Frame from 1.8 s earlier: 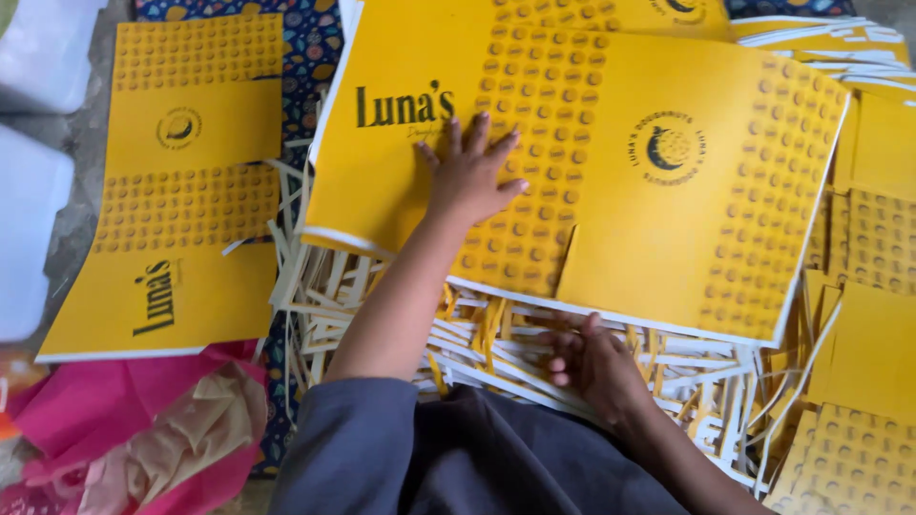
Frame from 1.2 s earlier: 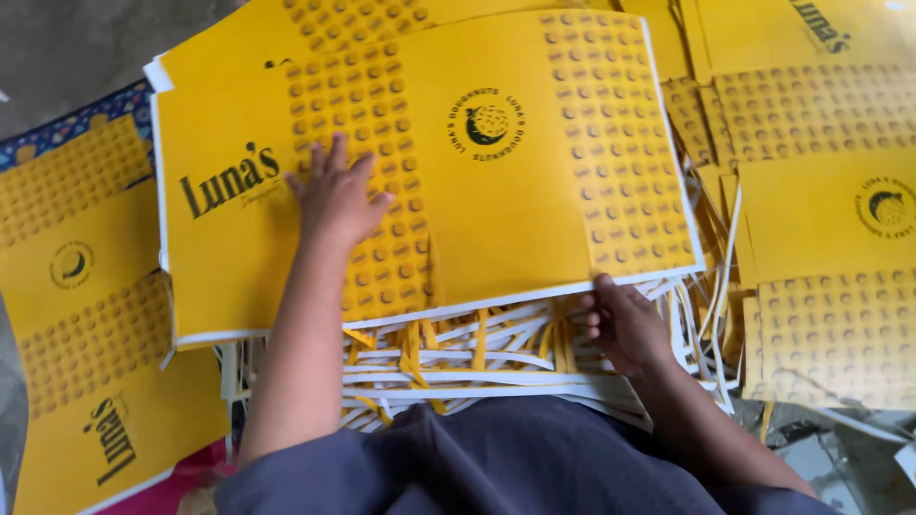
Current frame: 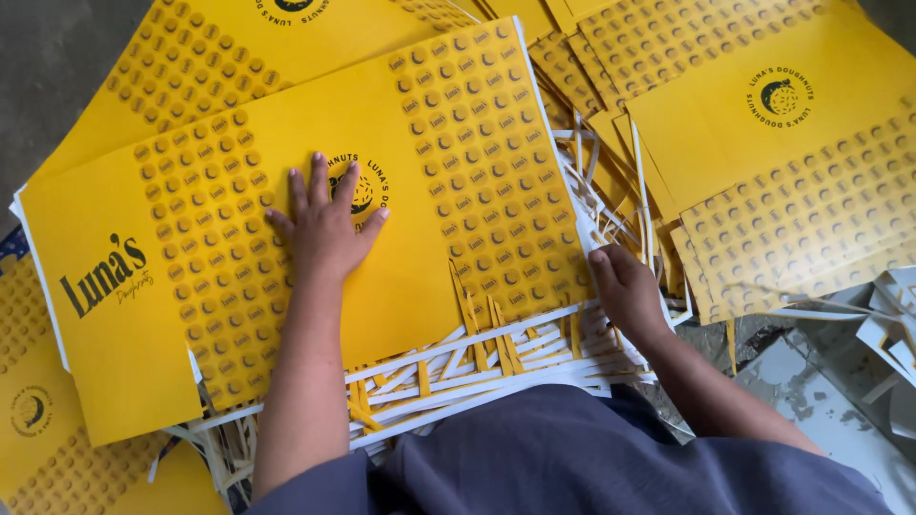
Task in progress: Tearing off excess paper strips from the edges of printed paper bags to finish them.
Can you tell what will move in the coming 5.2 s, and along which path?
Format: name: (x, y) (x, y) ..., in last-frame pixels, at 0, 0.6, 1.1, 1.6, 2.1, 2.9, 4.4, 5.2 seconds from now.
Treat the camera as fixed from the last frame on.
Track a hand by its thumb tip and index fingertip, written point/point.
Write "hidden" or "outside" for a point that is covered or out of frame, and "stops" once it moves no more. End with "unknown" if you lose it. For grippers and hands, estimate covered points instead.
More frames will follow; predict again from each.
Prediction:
yellow Luna's paper bag: (308, 229) (294, 232) (295, 229) (291, 233) (294, 232) (292, 236) (328, 209) (766, 119)
white paper edge strip: (587, 272) (594, 304) (572, 257) (563, 241) (571, 234) (549, 150) hidden hidden
left hand: (381, 207)/(354, 166) (375, 215)/(355, 177) (373, 212)/(355, 179) (370, 218)/(354, 180) (369, 220)/(354, 181) (367, 222)/(352, 183) (483, 418)/(479, 370) (456, 382)/(449, 330)
right hand: (598, 253)/(590, 263) (596, 274)/(601, 289) (559, 214)/(561, 214) (565, 217)/(564, 220) (580, 226)/(582, 213) (555, 152)/(558, 156) (582, 164)/(581, 170) (820, 270)/(804, 272)

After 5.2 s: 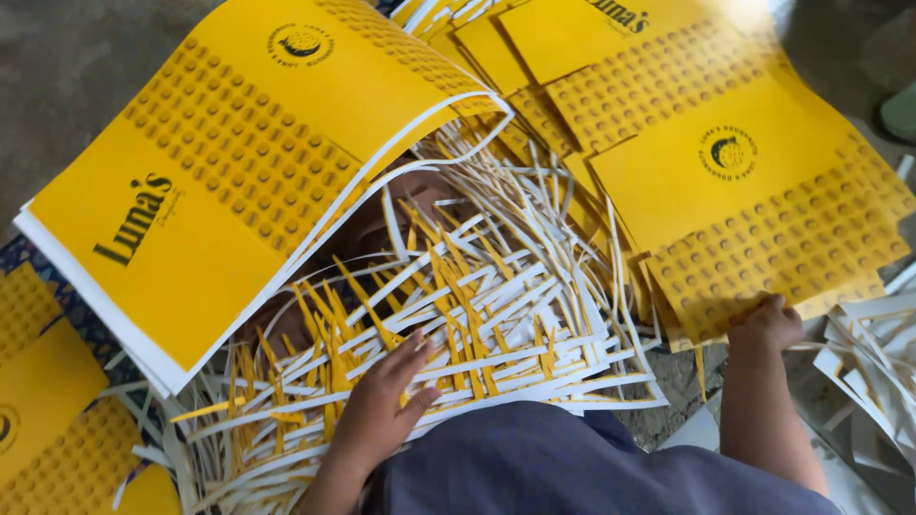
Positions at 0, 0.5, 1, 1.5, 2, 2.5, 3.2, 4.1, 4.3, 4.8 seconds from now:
yellow Luna's paper bag: (723, 164) (97, 328) stops
yellow Luna's paper bag: (265, 150) (265, 150) (265, 150) (266, 152) (267, 148) (270, 149) (253, 143) (259, 152) (260, 118) (332, 194)
left hand: (439, 391)/(434, 342) (309, 340)/(304, 311) (262, 353)/(264, 336) (192, 382)/(208, 375) (191, 377)/(202, 376) (198, 374)/(212, 382) (175, 387)/(187, 396) (110, 416)/(153, 371) (114, 412)/(92, 405) (205, 378)/(210, 372)
right hand: (779, 300)/(764, 302) (757, 244)/(788, 267) (358, 224)/(334, 188) (362, 199)/(342, 195) (362, 203)/(335, 198) (351, 217)/(318, 195) (338, 176)/(319, 172) (351, 186)/(350, 187) (328, 130)/(332, 136) (453, 164)/(441, 174)

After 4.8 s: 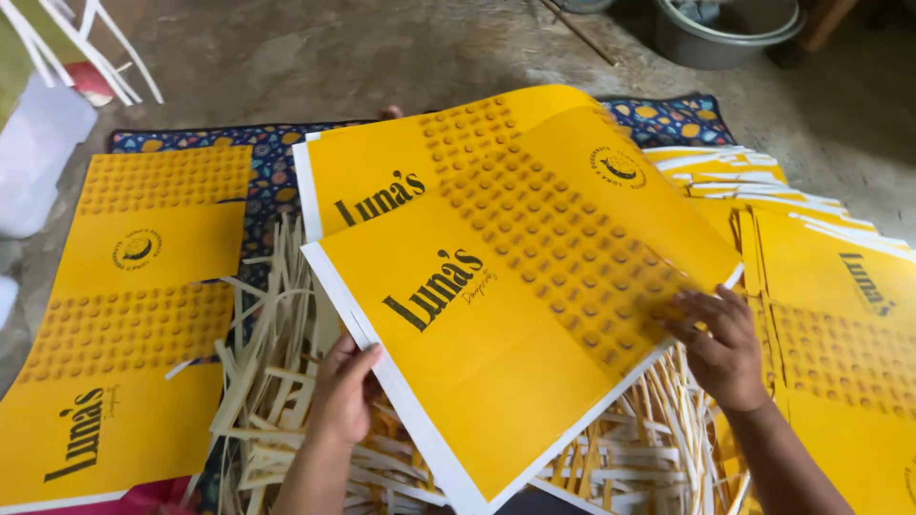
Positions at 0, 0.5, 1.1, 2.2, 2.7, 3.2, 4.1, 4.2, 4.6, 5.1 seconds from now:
yellow Luna's paper bag: (537, 265) (540, 234) (542, 280) (524, 291) (527, 257) (593, 241) (631, 270) (628, 274) (628, 274) (635, 274)
white paper edge strip: (601, 408) (662, 299) (612, 406) (617, 394) (624, 415) (649, 398) (634, 492) (641, 496) (642, 504) (648, 440)
left hand: (370, 348)/(374, 345) (501, 402)/(504, 398) (434, 371)/(437, 378) (537, 386)/(547, 406) (556, 411)/(566, 422) (602, 431)/(609, 438) (602, 445)/(638, 429) (593, 463)/(621, 437) (576, 454)/(603, 443) (556, 456)/(585, 456)
right hand: (683, 322)/(667, 323) (693, 222)/(662, 200) (526, 240)/(559, 237) unknown

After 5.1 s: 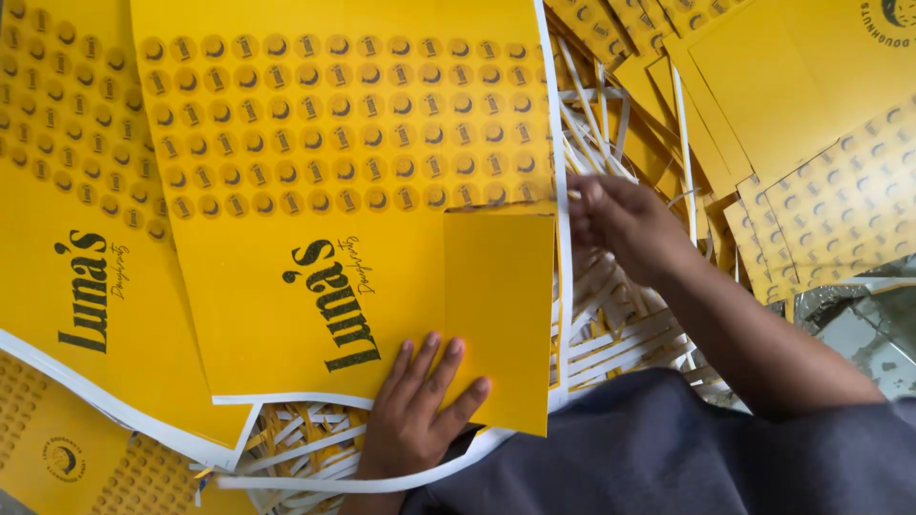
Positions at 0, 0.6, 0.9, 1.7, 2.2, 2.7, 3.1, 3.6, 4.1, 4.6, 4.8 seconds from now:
yellow Luna's paper bag: (351, 157) (369, 153) (335, 186) (346, 217) (350, 225) (351, 230) (348, 234) (343, 228) stops
white paper edge strip: (564, 265) (575, 249) (513, 298) (507, 267) (502, 285) (501, 287) (505, 287) (507, 277) (534, 289) (485, 296) (490, 309)
left hand: (464, 404)/(489, 381) (419, 410)/(453, 382) (331, 477)/(373, 410) (349, 158)/(276, 100) (355, 151)/(289, 85) (360, 154)/(294, 85) stops
right hand: (591, 192)/(568, 191) (569, 209)/(586, 197) (503, 292)/(496, 272) (508, 268)/(497, 248) (496, 302)/(503, 279) (495, 296)/(507, 302) (499, 306)/(512, 316) (503, 272)/(496, 278) (513, 303)/(503, 308) (461, 343)/(468, 328) (473, 358)/(470, 336)

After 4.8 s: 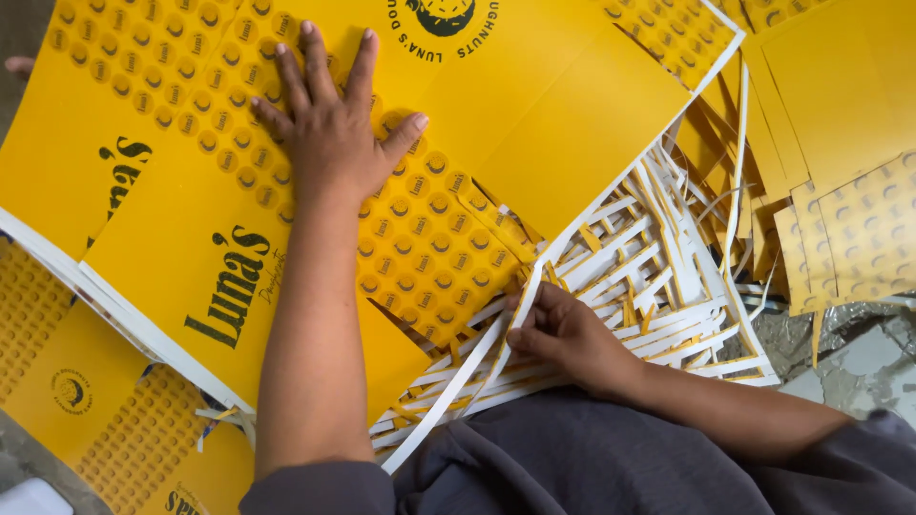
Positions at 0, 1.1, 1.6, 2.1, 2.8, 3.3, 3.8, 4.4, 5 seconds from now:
yellow Luna's paper bag: (401, 186) (455, 156) (441, 168) (438, 159) (421, 150) (390, 152) (371, 156) (368, 163) (361, 161)
white paper edge strip: (532, 286) (662, 277) (687, 284) (707, 243) (696, 315) (673, 304) (667, 325) (682, 330) (686, 322)
left hand: (421, 117)/(365, 33) (499, 61)/outside (496, 77)/outside (489, 80)/outside (462, 89)/(442, 8) (457, 117)/(443, 24) (458, 130)/(448, 41) (464, 144)/(459, 59) (460, 148)/(457, 63)
right hand: (511, 333)/(508, 311) (642, 282)/(611, 282) (665, 285)/(651, 287) (744, 255)/(721, 243) (697, 317)/(707, 320) (680, 235)/(671, 239) (679, 259)/(686, 277) (683, 273)/(679, 276) (698, 192)/(703, 185)

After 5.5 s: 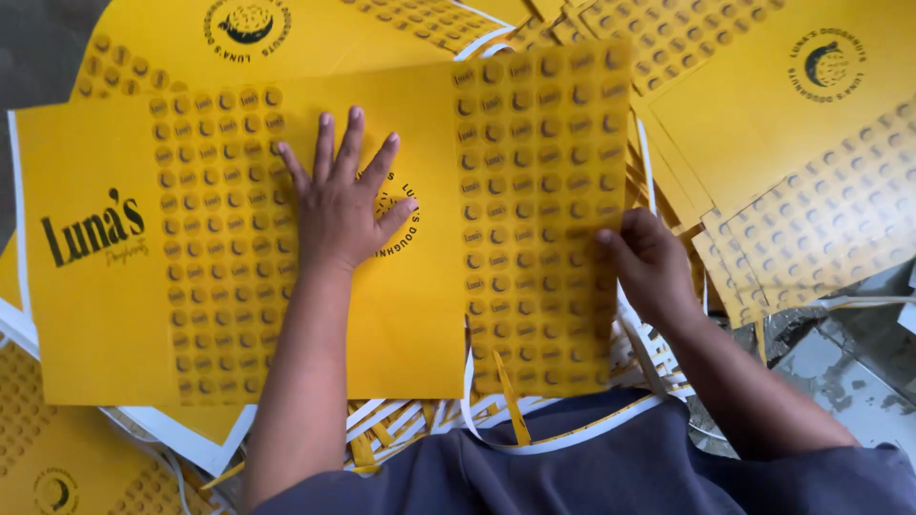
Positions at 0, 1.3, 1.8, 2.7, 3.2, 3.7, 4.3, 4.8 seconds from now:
yellow Luna's paper bag: (329, 236) (586, 251) hidden hidden hidden hidden hidden hidden
yellow Luna's paper bag: hidden outside outside outside outside (135, 508) outside outside
left hand: (416, 197)/(402, 137) (385, 331)/(339, 301) outside outside outside outside outside outside

